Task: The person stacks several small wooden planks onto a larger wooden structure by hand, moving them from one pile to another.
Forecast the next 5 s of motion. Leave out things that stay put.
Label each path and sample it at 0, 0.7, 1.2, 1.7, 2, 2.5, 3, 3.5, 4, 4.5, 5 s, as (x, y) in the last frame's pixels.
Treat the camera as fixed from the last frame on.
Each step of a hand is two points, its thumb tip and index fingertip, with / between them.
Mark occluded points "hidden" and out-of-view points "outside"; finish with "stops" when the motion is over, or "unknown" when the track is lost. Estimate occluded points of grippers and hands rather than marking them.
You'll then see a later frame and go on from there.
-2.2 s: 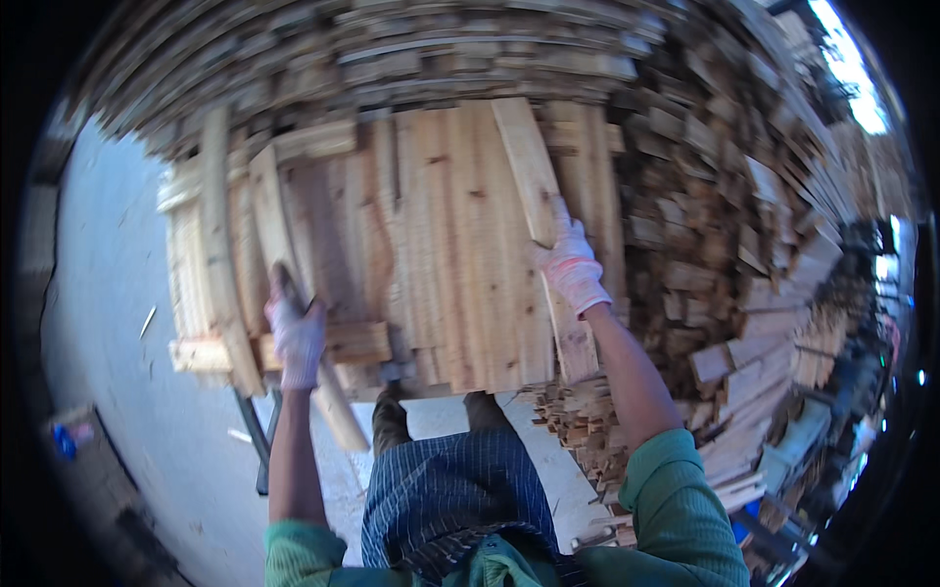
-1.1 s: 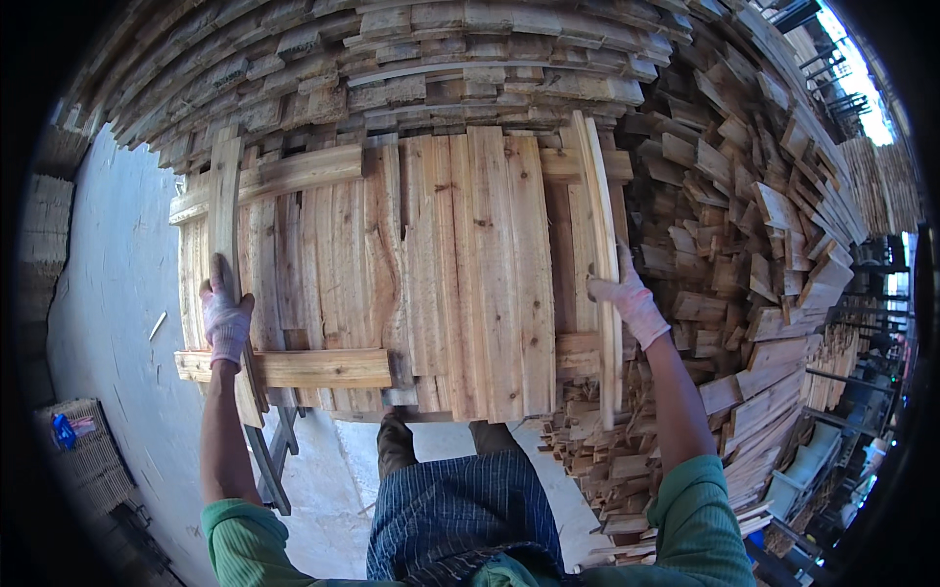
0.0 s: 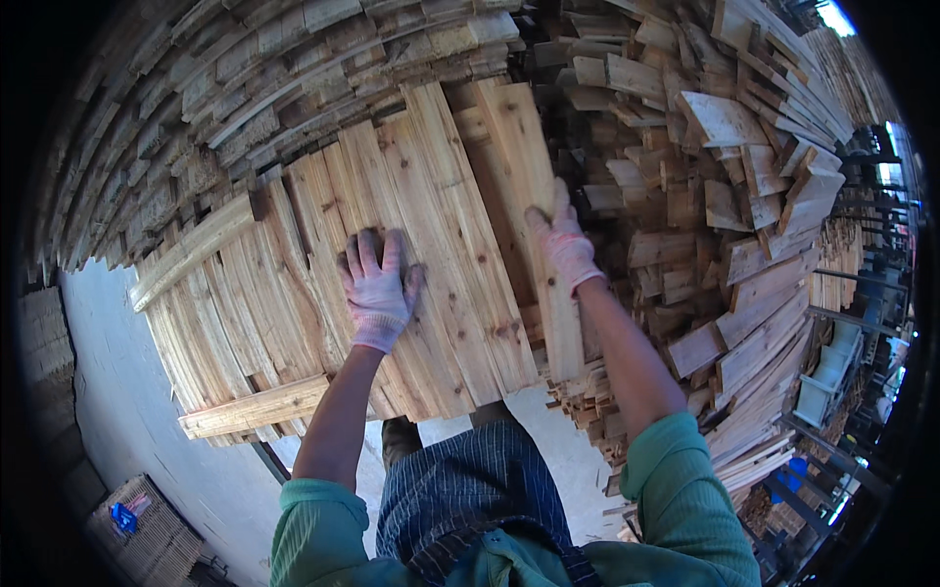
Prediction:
bundle of reddish planks: hidden (780, 343) (773, 358) (762, 397) (727, 405) (686, 443) (515, 489) (202, 403) hidden hidden hidden
greyish wooden planks: hidden hidden hidden hidden hidden hidden hidden hidden (181, 377) (211, 365) (372, 284)
knotty tan planks: hidden hidden hidden hidden hidden hidden hidden hidden (412, 318) (417, 311) (569, 223)
left hand: (411, 270)/(389, 233) (407, 257)/(388, 225) (721, 312)/(690, 287) (711, 371)/(674, 340) (652, 369)/(625, 367) (608, 392)/(597, 388) (463, 454)/(496, 407) (210, 394)/(200, 369) (211, 408)/(188, 390) (255, 401)/(214, 381) (418, 352)/(377, 330)
right hand: (522, 211)/(554, 178) (625, 306)/(645, 279) (743, 397)/(754, 401) (739, 390)/(748, 403) (686, 435)/(673, 421) (651, 466)/(640, 440) (556, 485)/(549, 444) (249, 367)/(279, 328) (425, 352)/(462, 304) (418, 359)/(444, 290) (555, 248)/(587, 189)

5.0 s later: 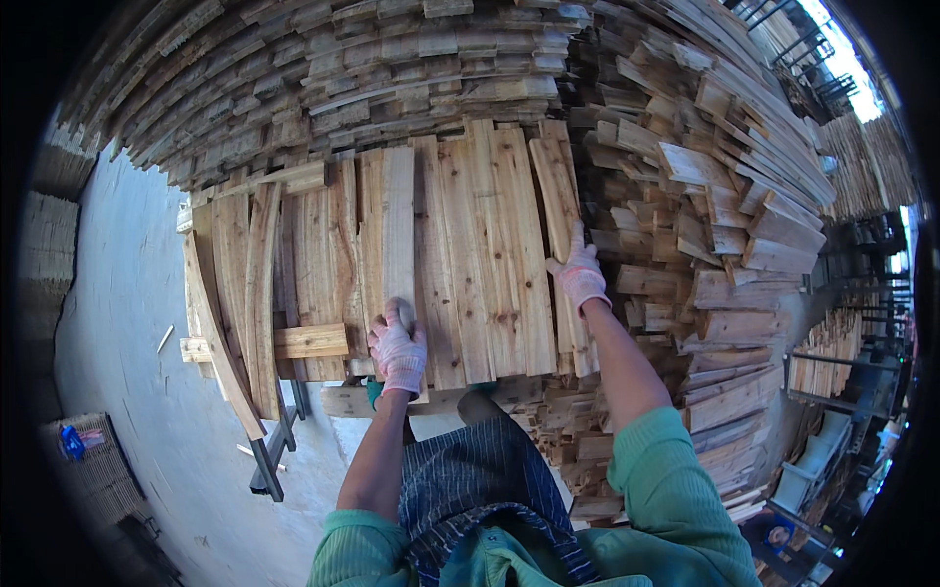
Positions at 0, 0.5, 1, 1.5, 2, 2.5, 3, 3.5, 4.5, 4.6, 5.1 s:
greyish wooden planks: (398, 264) (411, 265) (225, 305) (220, 312) (233, 295) (339, 399) (440, 395) (447, 389) (472, 332) (474, 329) (497, 324)
knotty tan planks: (566, 247) (563, 248) (387, 299) (286, 294) (427, 191) (439, 164) stops
knotty wooden plank: hidden hidden hidden hidden hidden (226, 306) (226, 306) (226, 306) (226, 306) (221, 300) (203, 291)
left hand: (421, 329)/(391, 303) (423, 294)/(395, 261) (240, 328)/(213, 302) (235, 337)/(201, 309) (246, 335)/(215, 299) (369, 413)/(369, 389) (441, 385)/(458, 375) (454, 381)/(471, 376) (275, 377)/(255, 365) (252, 350)/(228, 342) (235, 312)/(213, 296)
right hand: (551, 265)/(584, 222) (541, 256)/(574, 224) (366, 305)/(396, 267) (272, 293)/(304, 250) (447, 211)/(410, 176) (461, 167)/(421, 152) (460, 174)/(420, 151) (489, 265)/(467, 236) (505, 339)/(473, 334) (508, 340)/(476, 335) (313, 330)/(313, 298)

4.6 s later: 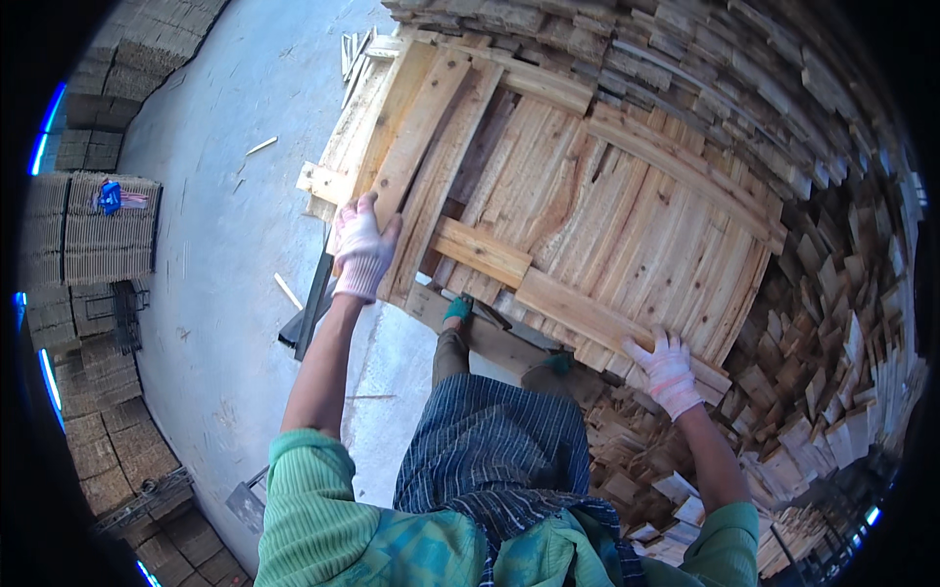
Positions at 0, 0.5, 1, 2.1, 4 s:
greyish wooden planks: (620, 332) (643, 335) stops
knotty wooden plank: (407, 151) (379, 127) (349, 137) (359, 112) hidden
long tan plank: (441, 173) (441, 173) (445, 161) (353, 116) hidden
left hand: (402, 220)/(377, 196) (402, 169)/(383, 138) (367, 144)/(359, 113) (358, 113)/(355, 109) (651, 520)/(675, 515)
right hand: (648, 365)/(627, 343) (496, 246)/(511, 212) (436, 161)/(488, 119) (372, 106)/(417, 68) (459, 361)/(458, 355)

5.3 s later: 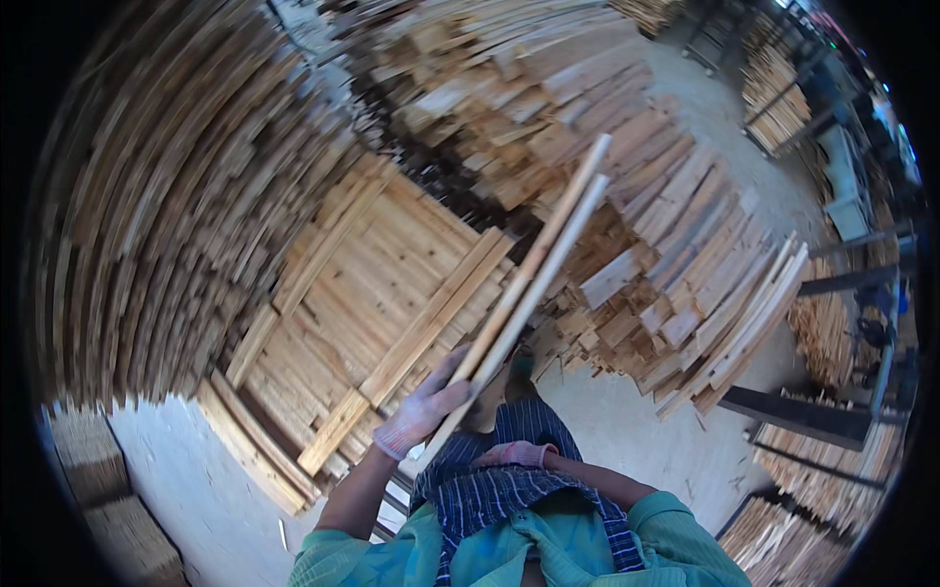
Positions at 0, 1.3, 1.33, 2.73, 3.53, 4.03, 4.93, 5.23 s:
pair of wide pale planks: (521, 293) (337, 313) stops
bundle of mixed planks: (683, 264) (703, 276) (704, 280) (687, 291) (633, 329) (635, 317) (579, 289) (421, 278)
left hand: (469, 384)/(471, 350) (672, 285)/(659, 243) (673, 288)/(659, 245) (687, 289)/(650, 262) (616, 365)/(598, 337) (622, 321)/(603, 299) (551, 394)/(507, 337) (407, 332)/(368, 325)
right hand: (490, 466)/(468, 463) (726, 328)/(763, 338) (726, 330)/(763, 339) (731, 347)/(732, 355) (677, 366)/(672, 372) (664, 357)/(669, 348) (628, 342)/(603, 328) (438, 262)/(441, 250)

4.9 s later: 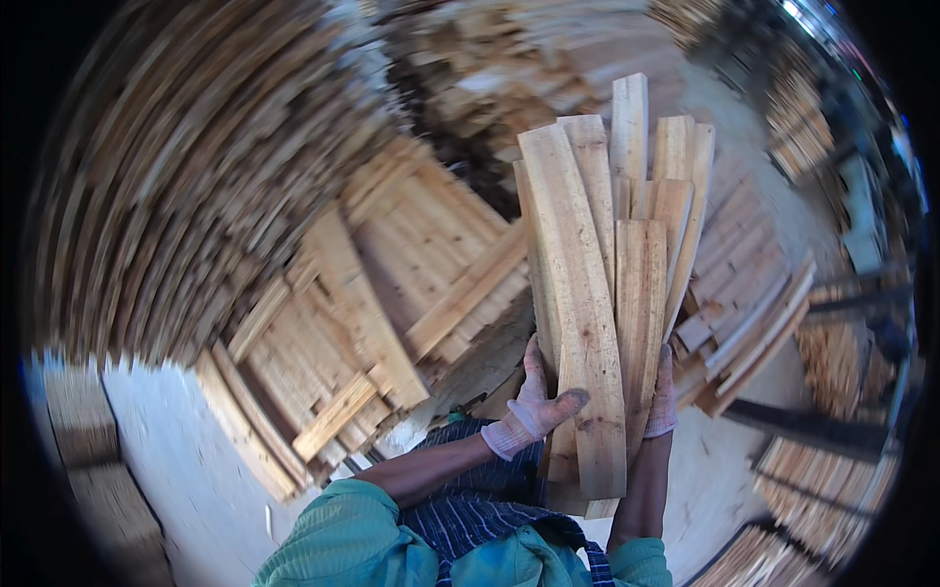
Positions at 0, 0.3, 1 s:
pair of wide pale planks: (363, 301) (363, 301) (396, 248)
bundle of mixed planks: (605, 293) (418, 278) (347, 309)
left hand: (577, 394)/(532, 333) (429, 315)/(385, 307) (374, 334)/(330, 327)
right hand: (656, 348)/(631, 333) (468, 246)/(471, 237) (445, 317)/(443, 269)

